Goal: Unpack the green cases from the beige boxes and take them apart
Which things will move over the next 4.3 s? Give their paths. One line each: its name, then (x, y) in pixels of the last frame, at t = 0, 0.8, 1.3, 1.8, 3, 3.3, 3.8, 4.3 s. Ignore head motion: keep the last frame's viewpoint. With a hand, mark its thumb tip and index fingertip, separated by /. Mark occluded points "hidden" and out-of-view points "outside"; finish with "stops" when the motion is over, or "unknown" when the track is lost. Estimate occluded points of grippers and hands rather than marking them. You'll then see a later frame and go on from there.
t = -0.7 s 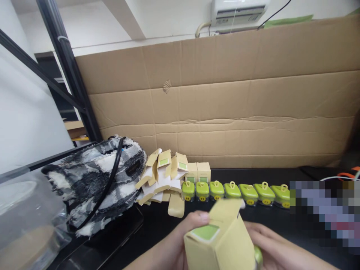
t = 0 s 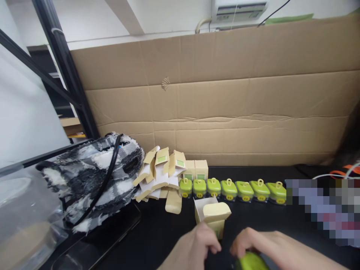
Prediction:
beige box with green label: (211, 218) (211, 218) (211, 218) (211, 218) (208, 217) (216, 224) (211, 227) (208, 190)
green case with clear base: (251, 262) (259, 186) (262, 159) (250, 173) stops
left hand: (219, 260)/(214, 250) outside/(225, 248) unknown

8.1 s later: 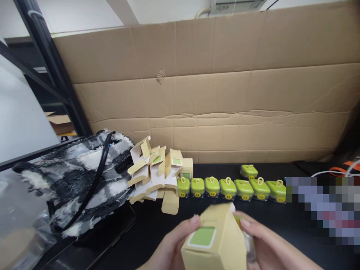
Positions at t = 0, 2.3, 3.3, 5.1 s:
beige box with green label: (215, 241) (212, 227) (173, 157) (172, 164)
green case lid with loop: (241, 224) hidden (233, 221) (233, 221)
clear case base with smiley: (248, 246) hidden (235, 239) (235, 239)
left hand: (199, 215)/(221, 231) (196, 215)/(213, 227) (195, 213)/(209, 244) unknown
right hand: (238, 218)/(216, 218) outside/(217, 253) (177, 154)/(174, 148) unknown

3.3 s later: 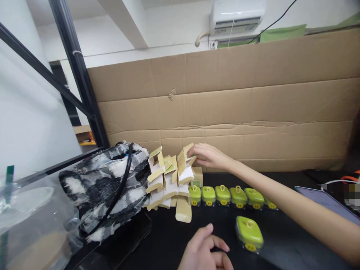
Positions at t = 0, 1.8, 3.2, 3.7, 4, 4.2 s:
beige box with green label: (197, 177) hidden (253, 258) (234, 259) (213, 245) (206, 240)

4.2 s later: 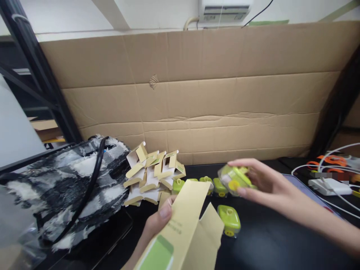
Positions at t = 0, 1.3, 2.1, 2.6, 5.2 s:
beige box with green label: (183, 236) (192, 227) (197, 229) (203, 226) (168, 157)
green case with clear base: (235, 179) (228, 173) stops
clear case base with smiley: (230, 232) hidden hidden hidden (213, 245)
left hand: (172, 205)/(185, 201) (192, 214)/(206, 217) (194, 214)/(195, 208) (178, 202)/(203, 212) (213, 268)/(209, 223)
right hand: (238, 187)/(227, 168) (222, 261)/(199, 250) unknown

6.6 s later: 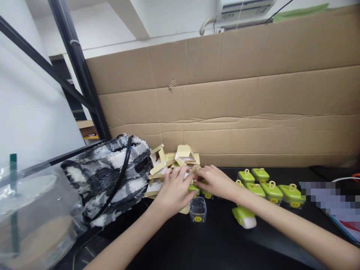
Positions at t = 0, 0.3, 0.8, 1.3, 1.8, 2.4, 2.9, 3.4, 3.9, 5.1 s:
green case lid with loop: (194, 188) (193, 190) (194, 188) (203, 180) (219, 223) (229, 209) (230, 215) (237, 212) (237, 206) (237, 206)
clear case base with smiley: (194, 195) (194, 195) (194, 195) (201, 191) (219, 235) (210, 253) (197, 225) (197, 219) (192, 220) hidden
green case lid with loop: (207, 192) (207, 192) (207, 192) (207, 192) (207, 192) (207, 192) (207, 192) (207, 192) (208, 187) (219, 235)
clear case base with smiley: (208, 197) (208, 197) (208, 197) (208, 197) (208, 197) (208, 197) (208, 197) (208, 197) (208, 196) (220, 252)
left hand: (193, 188)/(193, 179) (194, 189)/(190, 180) (192, 192)/(189, 179) (186, 184)/(187, 182) (230, 265)/(217, 206) outside/(221, 217) (202, 242)/(207, 216) (202, 229)/(205, 201) (198, 240)/(201, 205) (216, 262)/(210, 206)
right hand: (193, 184)/(192, 178) (194, 185)/(194, 180) (193, 184)/(194, 181) (206, 172)/(208, 174) (222, 209)/(222, 212) (234, 199)/(232, 203) (234, 202)/(238, 213) (234, 203)/(236, 204) (204, 184)/(207, 183) (218, 223)/(219, 226)

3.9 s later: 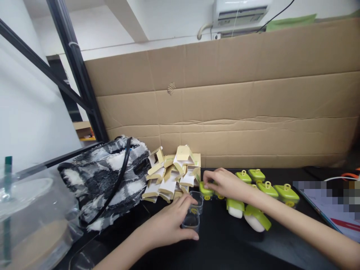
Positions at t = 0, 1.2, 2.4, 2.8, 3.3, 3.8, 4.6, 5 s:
clear case base with smiley: (191, 221) hidden (197, 208) stops
green case lid with loop: (206, 188) (219, 234) (253, 236) (262, 252) stops
clear case base with smiley: (207, 197) (219, 252) (193, 226) (193, 228) (192, 225) stops
green case lid with loop: (221, 187) (221, 187) (221, 187) (221, 187) (211, 188) (211, 190) (294, 218) (288, 216)
clear case base with smiley: (220, 197) (220, 197) (220, 197) (220, 197) (211, 196) (208, 197) (209, 191) hidden
left hand: (197, 241)/(199, 207) (215, 263)/(209, 207) (198, 239)/(204, 215) (201, 246)/(205, 208) (207, 200)/(209, 177) (211, 204)/(205, 163) (212, 199)/(215, 178) (220, 196)/(227, 172)
right hand: (202, 185)/(206, 184) (217, 224)/(218, 227) (252, 221)/(253, 226) (228, 201)/(227, 195) (209, 186)/(207, 179) (208, 186)/(206, 180) (293, 206)/(289, 208) (250, 181)/(247, 180)

